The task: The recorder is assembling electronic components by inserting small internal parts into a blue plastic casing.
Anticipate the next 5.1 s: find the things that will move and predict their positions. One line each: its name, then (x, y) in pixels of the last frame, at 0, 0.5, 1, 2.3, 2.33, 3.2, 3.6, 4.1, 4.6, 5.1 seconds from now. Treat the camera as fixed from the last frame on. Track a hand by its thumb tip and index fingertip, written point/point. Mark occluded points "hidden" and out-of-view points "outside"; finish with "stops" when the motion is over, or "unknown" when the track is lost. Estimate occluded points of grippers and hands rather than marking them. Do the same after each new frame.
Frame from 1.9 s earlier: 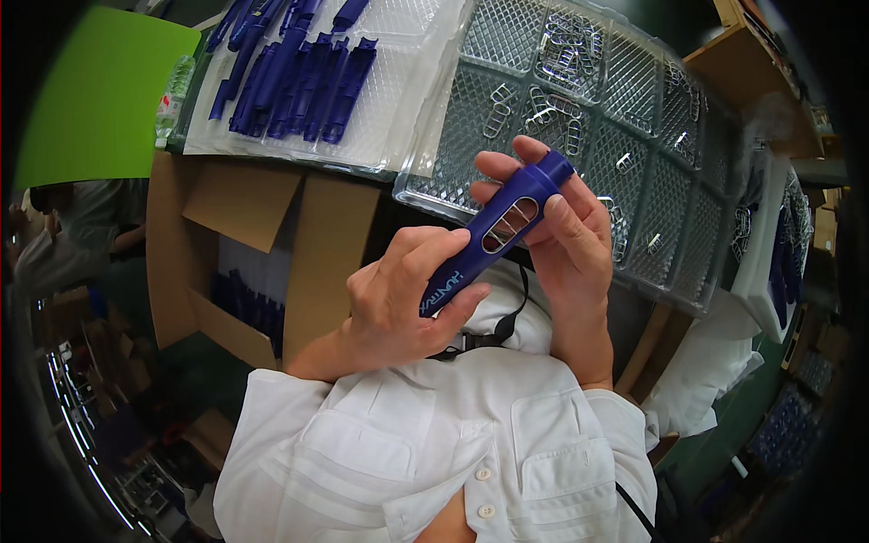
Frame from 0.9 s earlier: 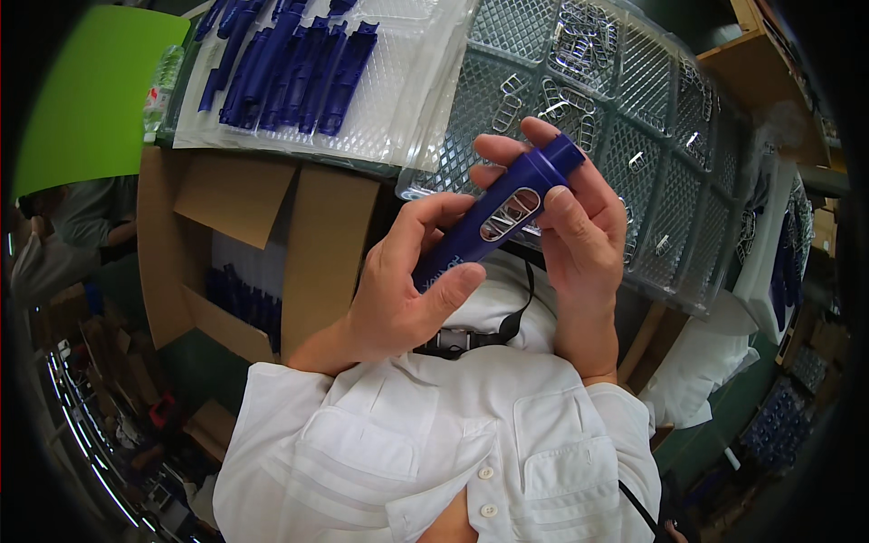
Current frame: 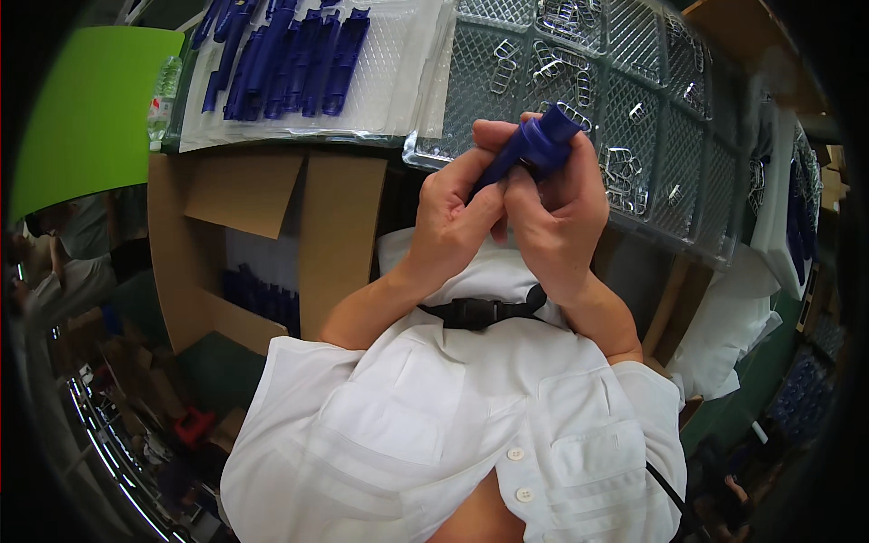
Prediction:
blue plastic casing: (523, 155) (487, 185) (567, 193) (423, 173) (425, 173) (527, 124) (552, 171) stops
chrome oval button frame: (523, 167) (584, 185) (640, 205) hidden hidden hidden hidden hidden hidden hidden
chrome oval button frame: hidden hidden hidden hidden hidden (593, 158) (568, 157) (552, 164) (543, 170) (572, 174)
left hand: (502, 181)/(517, 164) (507, 178)/(534, 197) (615, 164)/(628, 193) (370, 146)/(430, 127) (372, 145)/(432, 128) (555, 165)/(539, 100) (538, 192)/(560, 148) (537, 197)/(559, 166) (526, 201)/(550, 172) (542, 180)/(542, 203)
right hand: (515, 166)/(527, 114) (554, 203)/(541, 172) (650, 209)/(644, 204) (660, 70)/(658, 64) (660, 65)/(659, 61) (620, 152)/(626, 125) (597, 159)/(605, 138) (582, 149)/(589, 138) (588, 130)/(615, 110) (557, 163)/(569, 137)

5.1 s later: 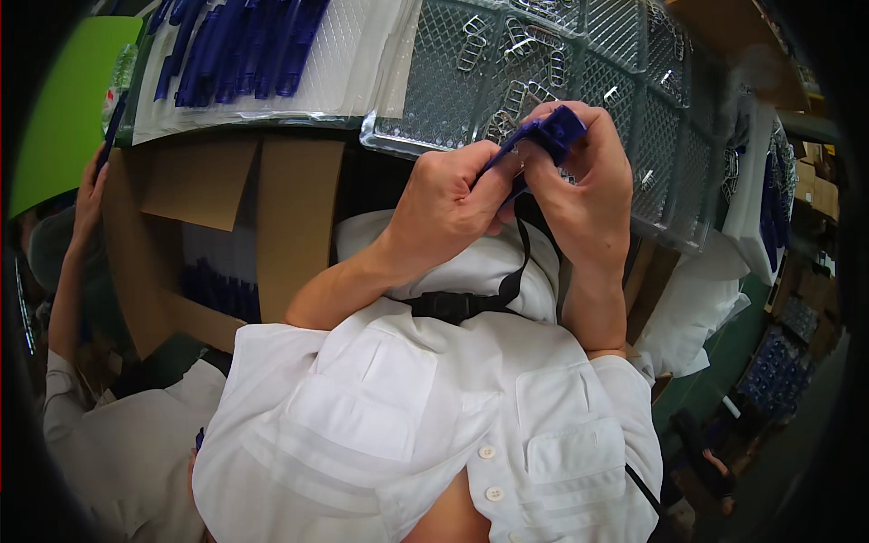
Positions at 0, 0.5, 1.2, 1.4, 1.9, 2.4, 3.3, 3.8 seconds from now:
blue plastic casing: (523, 152) (550, 192) (516, 188) (514, 184) (485, 147) (512, 125) outside outside
chrome oval button frame: (548, 156) (580, 162) (555, 152) (546, 143) (512, 107) (530, 87) hidden hidden
left hand: (513, 161)/(512, 186) (520, 233)/(533, 154) (521, 244)/(506, 155) (516, 237)/(495, 147) (462, 206)/(444, 124) (459, 161)/(453, 83) unknown
right hand: (529, 143)/(544, 116) (615, 170)/(612, 98) (600, 139)/(555, 68) (591, 128)/(546, 62) (558, 89)/(520, 34) (562, 92)/(542, 61) (629, 233)/(623, 215) (569, 332)/(577, 324)

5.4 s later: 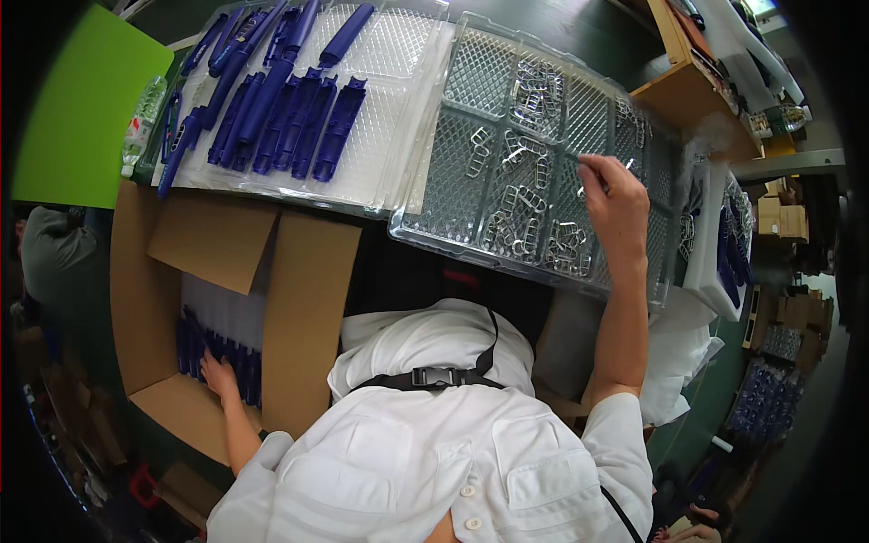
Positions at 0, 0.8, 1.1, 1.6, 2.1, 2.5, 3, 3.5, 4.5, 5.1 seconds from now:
blue plastic casing: hidden (206, 332) (197, 329) (512, 265) (534, 279) (525, 268) (518, 253) (525, 264) stops
chrome oval button frame: hidden hidden hidden (570, 282) (564, 278) (554, 281) (565, 304) (543, 268) (525, 280) hidden
left hand: (219, 355)/(206, 351) (210, 334)/(209, 328) (191, 338)/(204, 319) (493, 290)/(512, 262) (514, 300)/(537, 279) (504, 293)/(527, 265) (505, 283)/(520, 246) (509, 284)/(523, 265) (503, 294)/(520, 283) (517, 279)/(517, 270)
right hand: (584, 168)/(584, 160) (566, 114)/(565, 98) (582, 148)/(577, 134) (584, 282)/(593, 263) (582, 269)/(593, 259) (565, 284)/(582, 270) (570, 301)/(575, 272) (556, 270)/(568, 258) (554, 257)/(582, 231) (534, 262)/(555, 244)

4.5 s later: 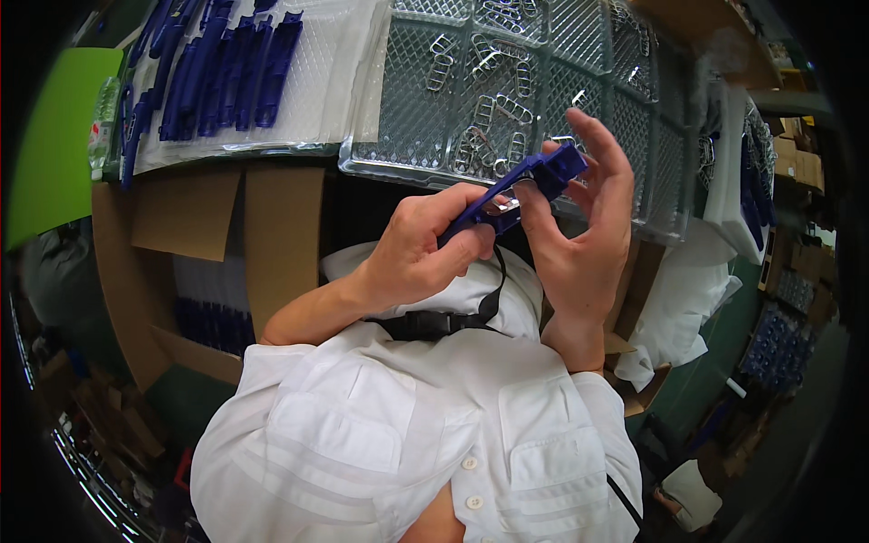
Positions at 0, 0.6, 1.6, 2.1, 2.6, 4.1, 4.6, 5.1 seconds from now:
blue plastic casing: (509, 198) (511, 191) (547, 219) (539, 199) outside outside stops
chrome oval button frame: (504, 206) hidden (563, 214) (556, 194) outside hidden hidden hidden
chrome oval button frame: hidden hidden hidden hidden hidden hidden (579, 161) (564, 172)
left hand: (478, 225)/(501, 210) (496, 206)/(497, 194) (517, 307)/(521, 199) (494, 294)/(500, 196) outside (230, 373)/(226, 374) (243, 333)/(224, 327) (195, 335)/(188, 338)
right hand: (539, 174)/(572, 138) (514, 183)/(539, 158) (616, 190)/(566, 122) (610, 173)/(564, 109) (619, 175)/(602, 139) (586, 9)/(584, 7) (611, 164)/(584, 155) (576, 170)/(575, 159)

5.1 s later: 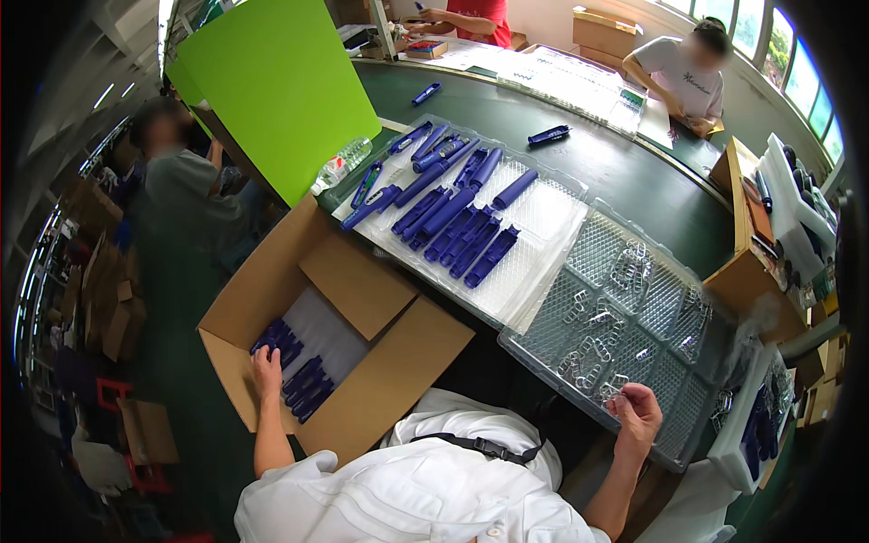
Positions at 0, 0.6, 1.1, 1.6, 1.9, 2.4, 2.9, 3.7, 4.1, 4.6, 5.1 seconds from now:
blue plastic casing: (267, 348) (527, 393) (548, 416) (555, 418) (553, 419) (569, 406) (579, 405) (593, 409) (591, 404) stops
chrome oval button frame: (614, 395) (601, 404) (591, 409) (567, 413) (562, 413) (566, 410) (578, 411) (599, 411) (599, 403) stops
left hand: (278, 349)/(269, 345) (529, 368)/(547, 379) (553, 388)/(572, 405) (559, 400)/(573, 407) (546, 409)/(567, 408) (556, 419)/(569, 407) (571, 405)/(574, 408) (569, 429)/(589, 390) (567, 425)/(586, 384) (571, 423)/(587, 381) (565, 438)/(584, 390)
right hand: (621, 396)/(623, 389) (613, 407)/(623, 395) (604, 411)/(611, 403) (584, 408)/(588, 405) (581, 411)/(586, 406) (583, 403)/(598, 399) (585, 400)/(602, 392) (614, 424)/(631, 381) (616, 412)/(627, 375) (621, 402)/(626, 365) (627, 397)/(624, 362)

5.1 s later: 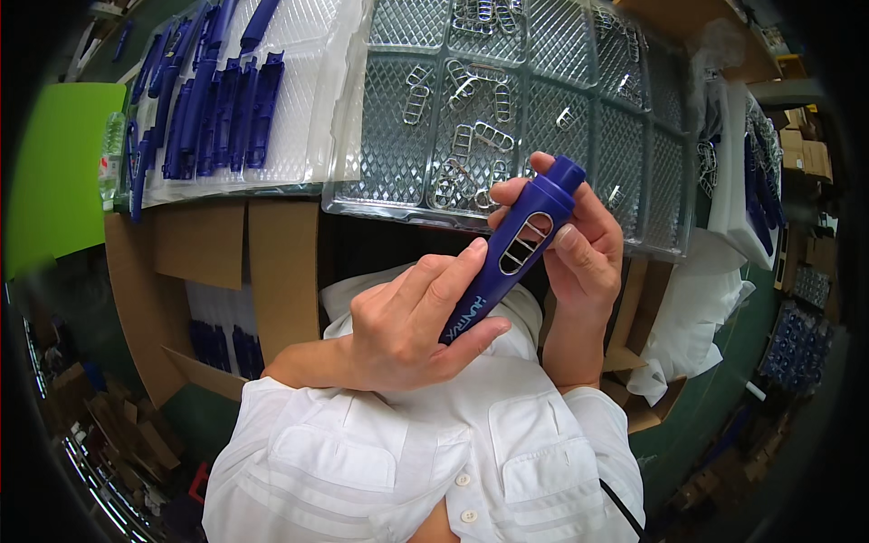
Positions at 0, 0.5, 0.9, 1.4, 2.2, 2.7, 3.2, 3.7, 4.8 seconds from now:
blue plastic casing: (512, 251) (513, 247) (518, 244) (518, 241) (518, 237) (534, 274) (567, 253) (606, 230) (516, 205)
chrome oval button frame: (525, 243) (527, 239) (531, 240) (532, 236) (515, 254) (533, 283) (562, 266) (604, 241) (512, 199)
left hand: (494, 319)/(478, 243) (496, 317)/(480, 239) (501, 314)/(483, 237) (503, 315)/(484, 234) (500, 267)/(511, 242) (517, 300)/(528, 264) (547, 284)/(555, 239) (589, 255)/(595, 217) (500, 203)/(515, 194)
right hand: (567, 228)/(535, 152) (571, 221)/(532, 148) (575, 226)/(536, 148) (570, 213)/(532, 138) (520, 249)/(540, 169) (528, 282)/(562, 226) (569, 278)/(566, 230) (604, 241)/(604, 204) (520, 213)/(519, 169)

